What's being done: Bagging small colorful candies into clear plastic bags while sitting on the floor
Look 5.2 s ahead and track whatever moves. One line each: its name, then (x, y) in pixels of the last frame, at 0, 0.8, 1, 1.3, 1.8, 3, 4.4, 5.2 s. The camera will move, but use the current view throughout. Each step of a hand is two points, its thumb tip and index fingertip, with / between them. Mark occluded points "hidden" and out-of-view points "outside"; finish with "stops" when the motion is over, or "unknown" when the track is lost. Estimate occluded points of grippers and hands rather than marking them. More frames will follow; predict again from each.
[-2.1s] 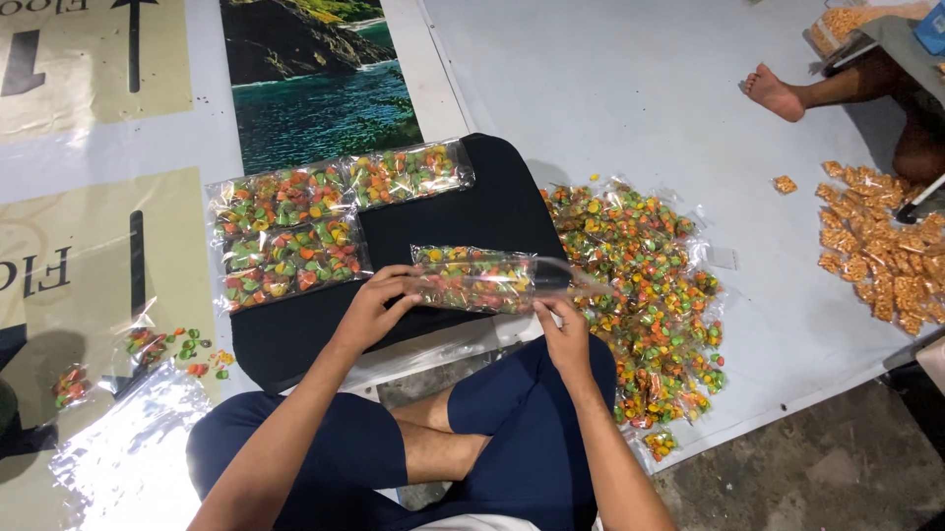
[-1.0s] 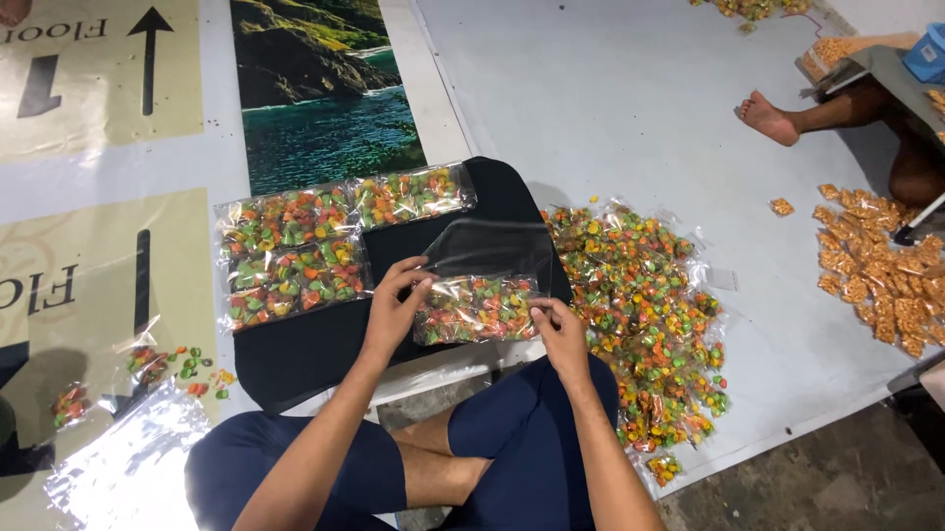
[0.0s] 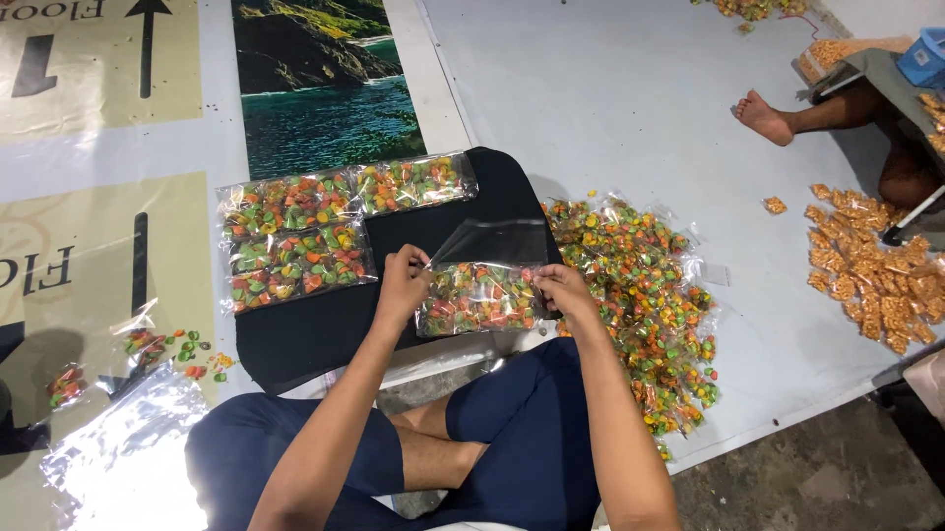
clear bag filled with colorful candy packets: (478, 295) (473, 250) (465, 278) (456, 288) (461, 288) (451, 292) (443, 237) (421, 234)
left hand: (425, 273)/(425, 262) (407, 253)/(415, 248) (408, 287)/(417, 285) (402, 291)/(407, 293) (395, 300)/(395, 292) (420, 327)/(426, 292) (407, 241)/(387, 246) (392, 231)/(386, 210)
right hand: (537, 279)/(536, 276) (528, 261)/(521, 244) (520, 290)/(513, 280) (511, 311)/(508, 293) (522, 304)/(528, 314) (500, 319)/(498, 291) (481, 230)/(488, 230) (461, 223)/(475, 227)

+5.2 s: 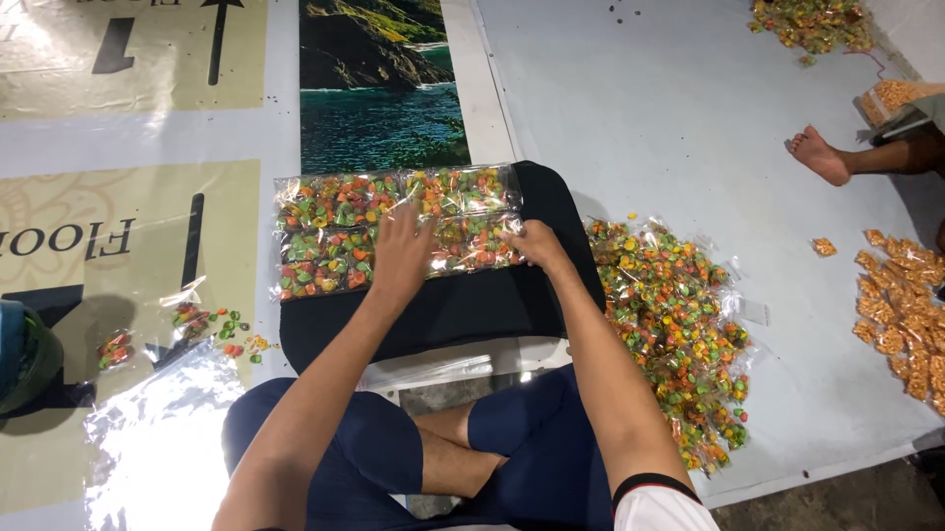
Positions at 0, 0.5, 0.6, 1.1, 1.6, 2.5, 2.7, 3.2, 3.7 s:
left hand: (438, 239)/(434, 218) (463, 261)/(455, 230) (463, 261)/(454, 230) (461, 259)/(452, 229) (473, 255)/(470, 225) stops
right hand: (502, 236)/(515, 241) (508, 225)/(523, 207) (501, 238)/(501, 221) (506, 234)/(501, 228) (474, 247)/(474, 219) stops

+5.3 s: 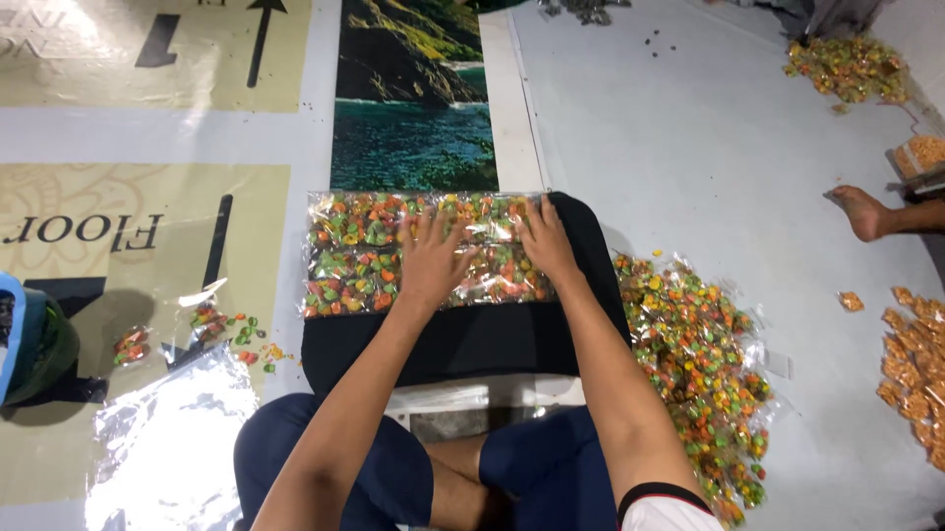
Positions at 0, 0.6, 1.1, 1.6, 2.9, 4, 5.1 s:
empty clear plastic bag: hidden hidden hidden hidden hidden (169, 518) (168, 391)
left hand: (478, 249)/(466, 223) (341, 258)/(339, 252) unknown
right hand: (517, 223)/(524, 196) (511, 231)/(518, 205) (571, 247)/(571, 230) (670, 407)/(662, 396) (518, 414)/(523, 420) (511, 418)/(515, 418) (448, 425)/(431, 416)

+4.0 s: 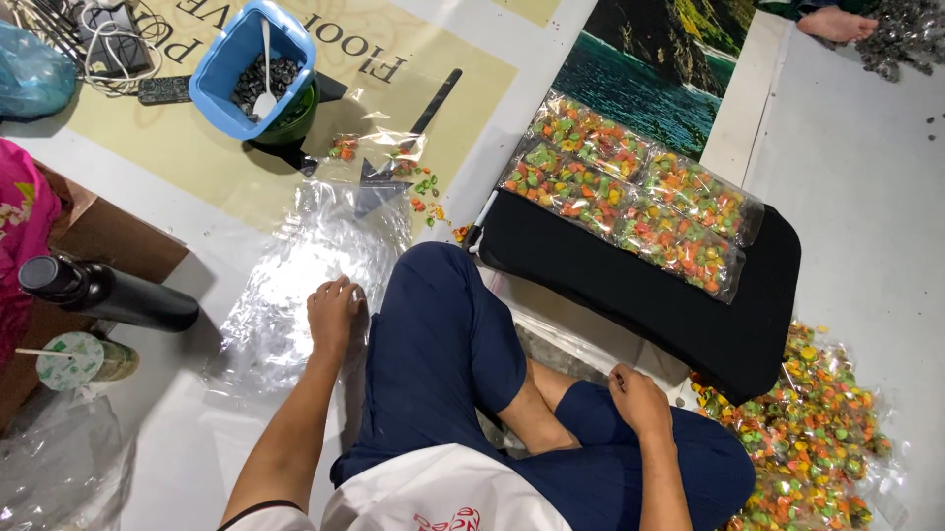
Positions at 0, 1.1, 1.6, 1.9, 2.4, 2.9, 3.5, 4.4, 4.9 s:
empty clear plastic bag: (313, 288) (446, 163) (588, 296) (613, 324) (670, 340) (667, 351) (680, 340) (675, 350) (686, 395)
left hand: (357, 300)/(356, 285) (419, 197)/(422, 180) (542, 271)/(560, 257) (543, 294)/(571, 285) (643, 443)/(653, 351) (578, 309)/(575, 315) (625, 280)/(612, 305) (686, 358)/(684, 359) (668, 405)/(663, 402)
right hand: (612, 379)/(613, 382) (585, 338)/(574, 323) (656, 279)/(659, 247) (698, 300)/(720, 273) (703, 324)/(735, 293) (806, 358)/(824, 327) (767, 358)/(786, 334) (818, 343)/(816, 344) (647, 373)/(631, 375)

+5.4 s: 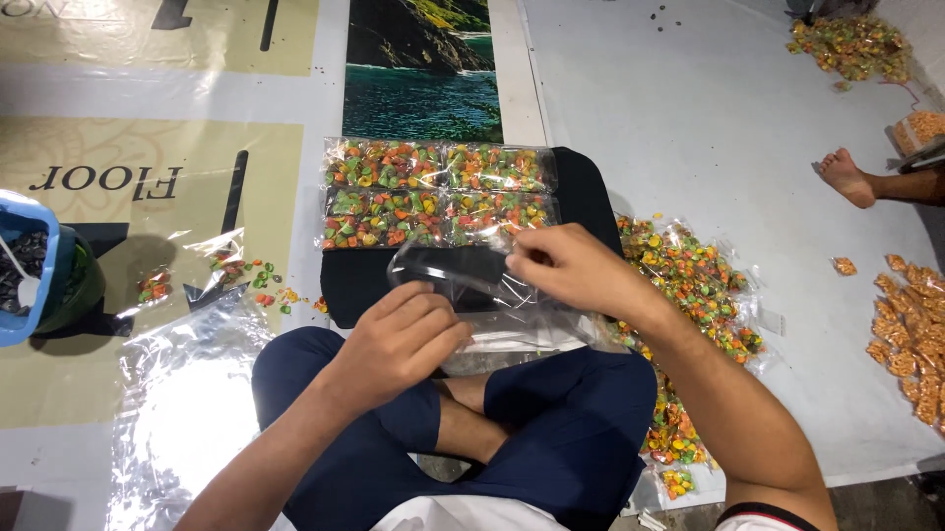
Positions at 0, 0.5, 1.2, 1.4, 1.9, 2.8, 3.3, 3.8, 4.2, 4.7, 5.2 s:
empty clear plastic bag: (509, 295) (536, 245) (520, 249) (504, 246) (499, 244) (503, 248) stops
small packet of colorful candies: hidden hidden hidden hidden hidden hidden hidden hidden hidden (631, 325) (666, 276)
left hand: (468, 334)/(469, 329) (437, 293)/(471, 251) (459, 221)/(463, 235) (444, 212)/(450, 232) (438, 202)/(440, 216) (426, 239)/(428, 229) (431, 241)/(438, 233) (434, 247)/(441, 238) (436, 247)/(443, 234) (435, 247)/(442, 233) (445, 248)/(452, 242)
right hand: (514, 263)/(524, 278) (483, 240)/(495, 245) (484, 260)/(496, 252) (586, 249)/(591, 239) (588, 257)/(588, 264) (632, 253)/(628, 254) (618, 331)/(629, 313) (601, 354)/(606, 333) (609, 344)/(611, 331) (620, 325)/(626, 330) (664, 285)/(666, 264)

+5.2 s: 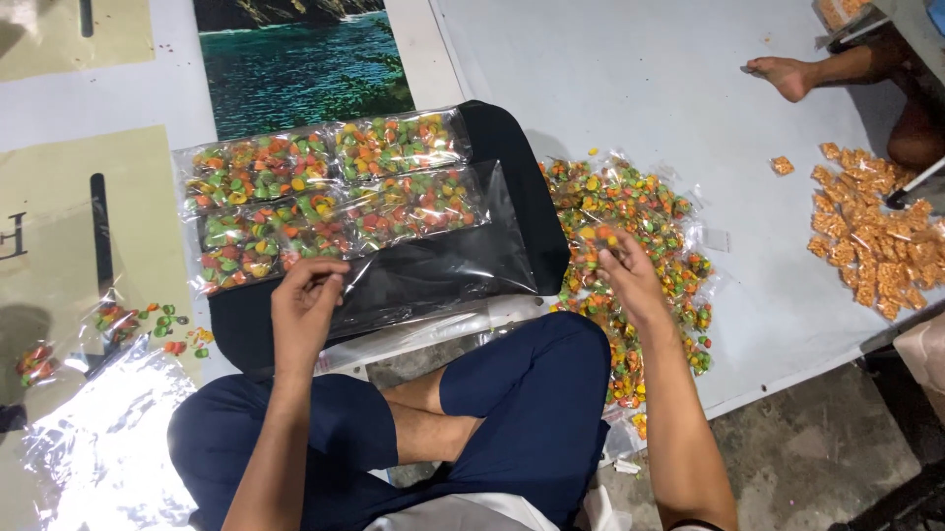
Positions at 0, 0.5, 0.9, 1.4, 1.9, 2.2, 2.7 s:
empty clear plastic bag: (416, 254) (417, 259) (415, 259) (416, 265) (424, 262) (426, 262) (435, 265)
small packet of colorful candies: (598, 243) (357, 274) (337, 305) (325, 293) (314, 296) (306, 304) (334, 296)
left hand: (339, 275)/(345, 267) (315, 267)/(347, 278) (331, 273)/(348, 292) (301, 280)/(328, 273) (293, 289)/(306, 278) (276, 297)/(274, 293) (313, 276)/(326, 271)
right hand: (598, 254)/(597, 229) (379, 280)/(364, 263) (351, 318)/(327, 293) (345, 318)/(367, 289) (333, 313)/(355, 282) (355, 290)/(360, 286) (349, 296)/(358, 297)

